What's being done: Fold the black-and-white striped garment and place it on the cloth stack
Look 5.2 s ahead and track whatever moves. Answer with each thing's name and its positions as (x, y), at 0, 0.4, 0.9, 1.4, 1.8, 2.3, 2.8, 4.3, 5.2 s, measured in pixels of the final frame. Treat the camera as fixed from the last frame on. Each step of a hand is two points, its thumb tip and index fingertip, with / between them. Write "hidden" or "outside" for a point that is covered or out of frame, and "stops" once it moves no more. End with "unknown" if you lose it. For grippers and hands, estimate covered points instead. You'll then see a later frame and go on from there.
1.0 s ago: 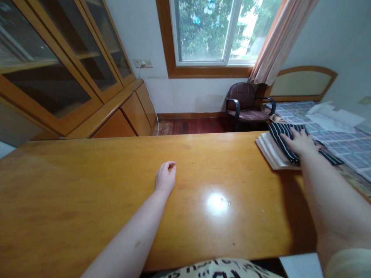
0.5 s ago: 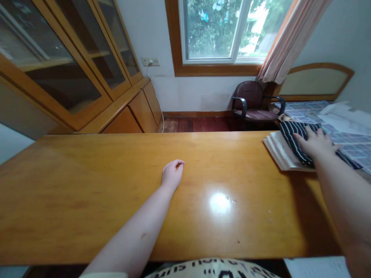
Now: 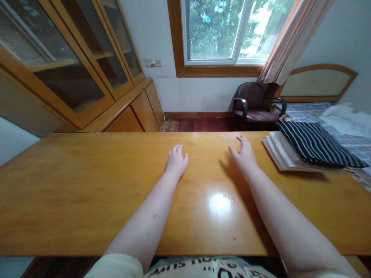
black-and-white striped garment: (316, 144) (316, 144) (316, 144) (316, 144) (316, 144) (308, 132) (212, 188) (202, 206) (176, 181)
left hand: (186, 156)/(184, 147) (196, 159)/(184, 145) (197, 160)/(185, 148) (192, 158)/(187, 150) (187, 157)/(191, 156) (200, 163)/(204, 161) (200, 189)/(184, 167) (159, 182)/(145, 170) (144, 180)/(141, 168)
right hand: (232, 147)/(237, 137) (209, 160)/(220, 145) unknown

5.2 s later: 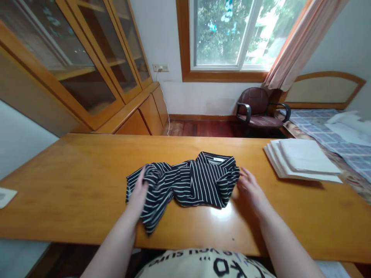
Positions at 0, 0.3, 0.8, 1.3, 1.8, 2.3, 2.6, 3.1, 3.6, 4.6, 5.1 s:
black-and-white striped garment: (184, 184) (190, 189) (105, 169) (70, 173) stops
white garment: (307, 156) (307, 156) (303, 152) (211, 188) (207, 187) (207, 167) (202, 174) (198, 164) (174, 177) (128, 168) (102, 164)
white garment: hidden hidden (288, 150) (288, 150) (288, 150) (288, 150) (288, 150) (288, 150) (288, 150) (293, 153) (299, 152)
left hand: (155, 181)/(151, 170) (178, 200)/(188, 184) (124, 170)/(118, 161) unknown
right hand: (240, 180)/(235, 171) (215, 202)/(211, 197) (295, 161)/(299, 166) (219, 181)/(225, 183) (214, 174)/(217, 177) (266, 155)/(265, 156) (251, 166)/(253, 158) (242, 170)/(237, 168) (303, 150)/(303, 143) (273, 158)/(286, 152) (295, 160)/(298, 161)

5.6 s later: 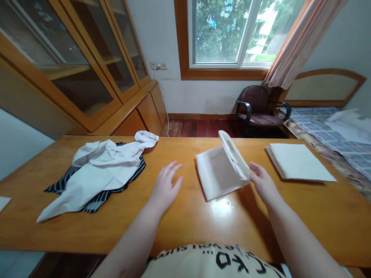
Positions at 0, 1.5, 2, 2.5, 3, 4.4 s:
white garment: hidden (213, 188) (204, 190) (206, 189) (204, 171) (217, 189)
left hand: (180, 177)/(181, 167) (151, 168)/(152, 167) (201, 195)/(200, 181) (174, 181)/(176, 177) (151, 185)/(157, 173) (153, 159)/(152, 159)

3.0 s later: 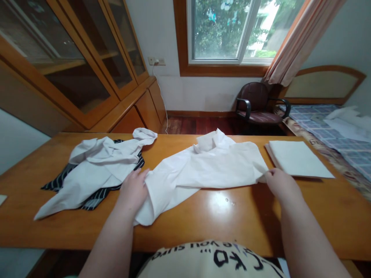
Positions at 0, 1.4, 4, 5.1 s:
white garment: (203, 168) (215, 186) (115, 157) (110, 162)
white garment: (299, 158) (299, 158) (279, 148) (204, 167)
left hand: (150, 182)/(155, 170) (151, 156)/(150, 156) (113, 158)/(98, 150) (178, 173)/(183, 168)
right hand: (262, 173)/(263, 174) (282, 167)/(276, 172) (294, 158)/(288, 156) (220, 188)/(218, 173)

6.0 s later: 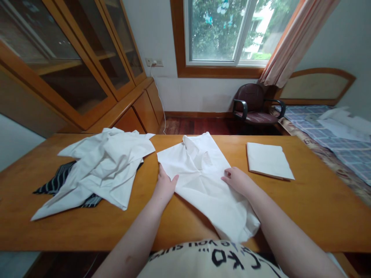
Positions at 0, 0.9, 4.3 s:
white garment: (208, 179) (203, 186) (78, 160)
left hand: (176, 175)/(163, 164) (183, 189)/(188, 188) (111, 166)/(92, 160)
right hand: (224, 176)/(226, 176) (211, 177)/(210, 178) (253, 171)/(252, 171)

